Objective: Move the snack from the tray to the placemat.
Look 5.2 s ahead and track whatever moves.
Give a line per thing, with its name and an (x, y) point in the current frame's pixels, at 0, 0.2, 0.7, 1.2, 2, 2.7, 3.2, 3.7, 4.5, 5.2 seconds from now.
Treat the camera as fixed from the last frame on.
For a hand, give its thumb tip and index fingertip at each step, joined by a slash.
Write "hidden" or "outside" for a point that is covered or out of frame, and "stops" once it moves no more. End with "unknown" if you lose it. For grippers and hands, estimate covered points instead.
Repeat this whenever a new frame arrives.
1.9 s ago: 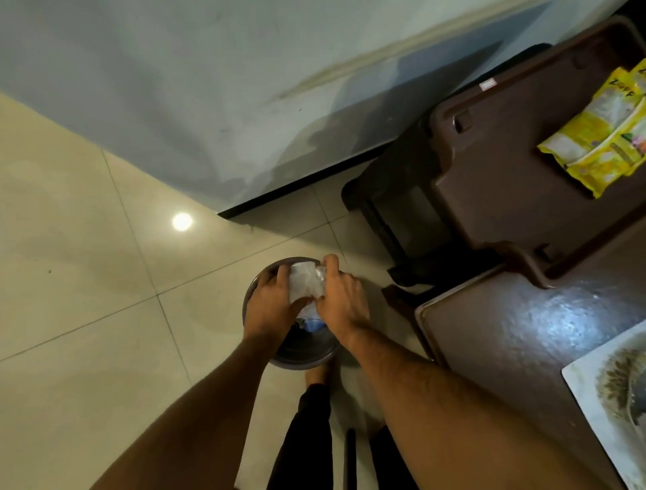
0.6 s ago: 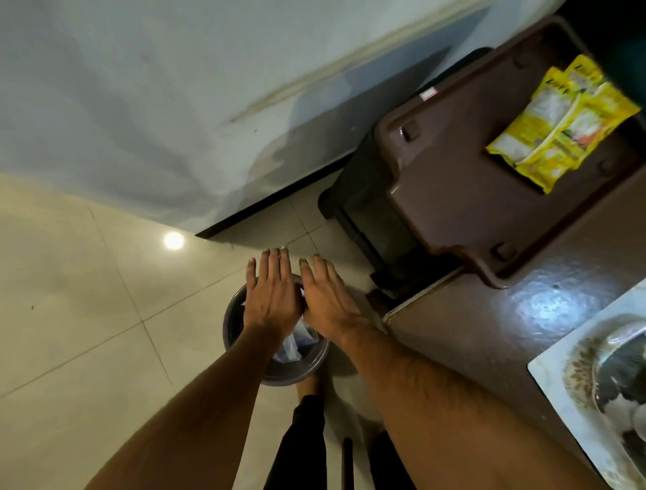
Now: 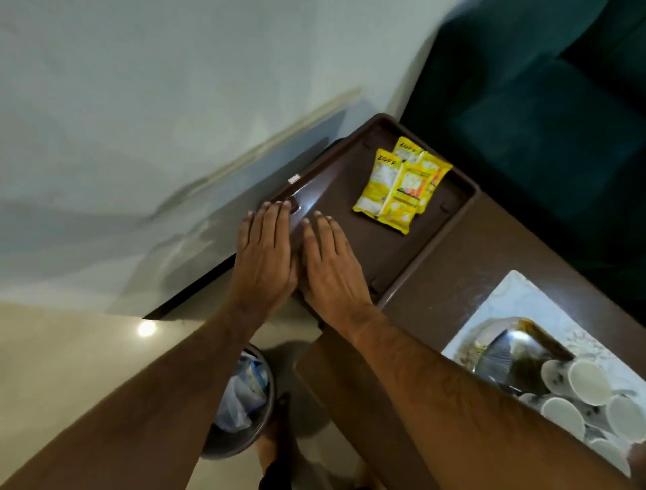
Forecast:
yellow Zoff soya chunks packet: (394, 192) (394, 192) (394, 192) (393, 192) (374, 220) (383, 225) (381, 226) (393, 220) (479, 214) (632, 299)
yellow Zoff soya chunks packet: (424, 168) (424, 168) (424, 168) (424, 168) (424, 168) (413, 174) (395, 165) (388, 181) (416, 186) (523, 258)
left hand: (295, 243)/(281, 209) (345, 216)/(334, 180) (371, 196)/(358, 163) (378, 172)/(379, 168) (372, 169)/(369, 160) (399, 166)/(395, 162) (381, 153)/(389, 143) (377, 181)/(367, 170) (403, 190)/(409, 172) (538, 253)/(520, 240)
right hand: (305, 261)/(310, 221) (364, 233)/(370, 199) (404, 212)/(431, 181) (408, 190)/(442, 162) (398, 246)/(389, 227) (429, 189)/(438, 180) (375, 216)/(407, 199) (392, 208)/(415, 199) (486, 210)/(492, 204) (636, 293)/(631, 285)

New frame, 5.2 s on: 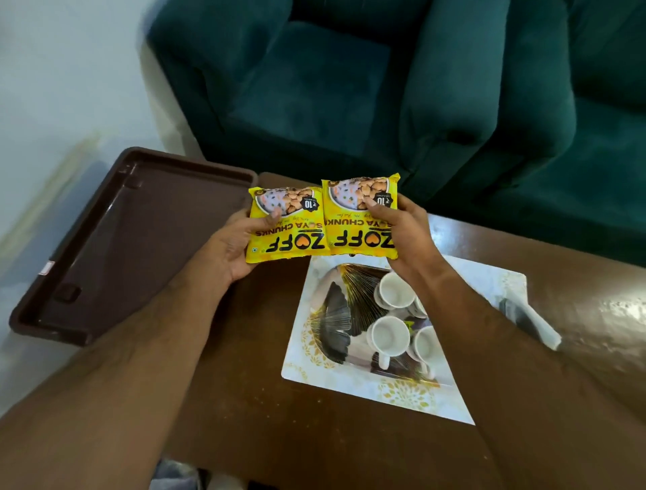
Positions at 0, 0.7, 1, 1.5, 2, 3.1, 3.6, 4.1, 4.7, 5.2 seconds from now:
yellow Zoff soya chunks packet: (361, 216) (482, 279) (508, 302) (490, 319) (471, 329) (466, 327) (473, 329) stops
yellow Zoff soya chunks packet: (288, 223) (374, 270) (355, 282) (334, 295) (344, 300) stops
left hand: (283, 217)/(283, 207) (367, 268)/(355, 250) (349, 281)/(339, 262) (331, 293)/(319, 276) (334, 289)/(332, 279) (352, 296)/(314, 264) (361, 312)/(355, 276) (400, 348)/(378, 305) (398, 347)/(382, 308) (360, 316)/(353, 284)
right hand: (365, 208)/(368, 201) (491, 272)/(489, 260) (512, 295)/(516, 280) (498, 308)/(500, 293) (488, 325)/(489, 306) (470, 317)/(481, 299) (458, 319)/(467, 297) (413, 356)/(442, 328) (417, 358)/(436, 324) (461, 336)/(471, 310)

